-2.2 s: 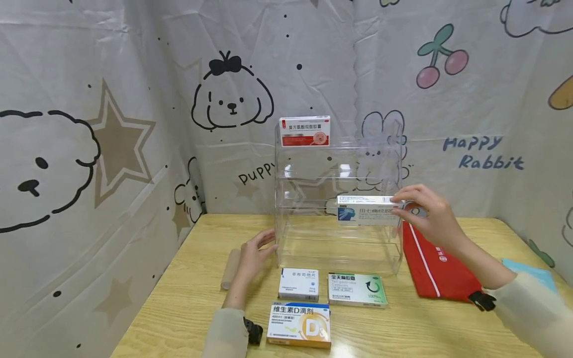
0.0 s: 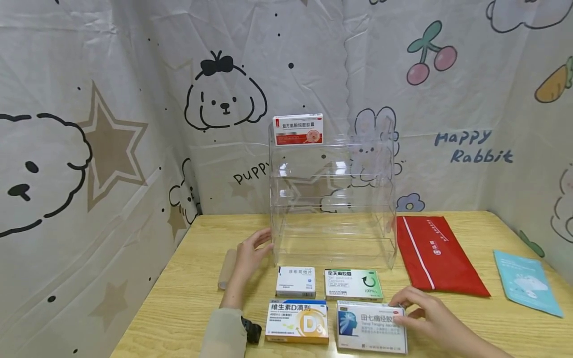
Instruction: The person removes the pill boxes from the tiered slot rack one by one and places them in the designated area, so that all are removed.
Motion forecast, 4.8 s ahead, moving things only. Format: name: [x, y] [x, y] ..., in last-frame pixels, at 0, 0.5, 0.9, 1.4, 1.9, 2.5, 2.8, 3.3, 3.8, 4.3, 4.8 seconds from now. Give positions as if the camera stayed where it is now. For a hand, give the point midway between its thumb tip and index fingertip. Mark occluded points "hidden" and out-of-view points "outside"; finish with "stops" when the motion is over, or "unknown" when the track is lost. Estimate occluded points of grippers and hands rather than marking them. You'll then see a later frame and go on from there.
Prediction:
right hand: [387, 307] [382, 303] [379, 304] [380, 306] [382, 305] [373, 257] [361, 223] [342, 165] [326, 134] [315, 123] [314, 124]

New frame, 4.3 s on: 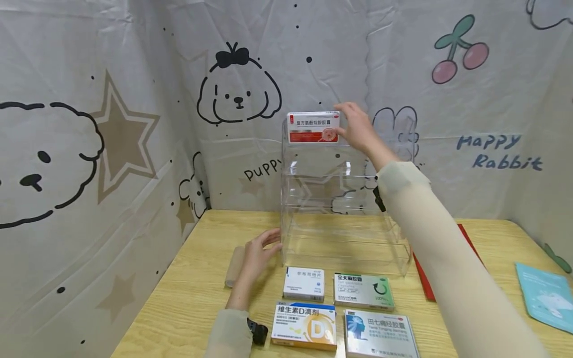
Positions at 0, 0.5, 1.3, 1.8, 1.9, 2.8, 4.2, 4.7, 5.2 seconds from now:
red and white pill box: [313, 127] [312, 127] [319, 119] [326, 113] [328, 114] [338, 181] [318, 352] outside outside
right hand: [332, 120] [331, 122] [340, 114] [350, 111] [353, 113] [368, 181] [346, 332] outside outside

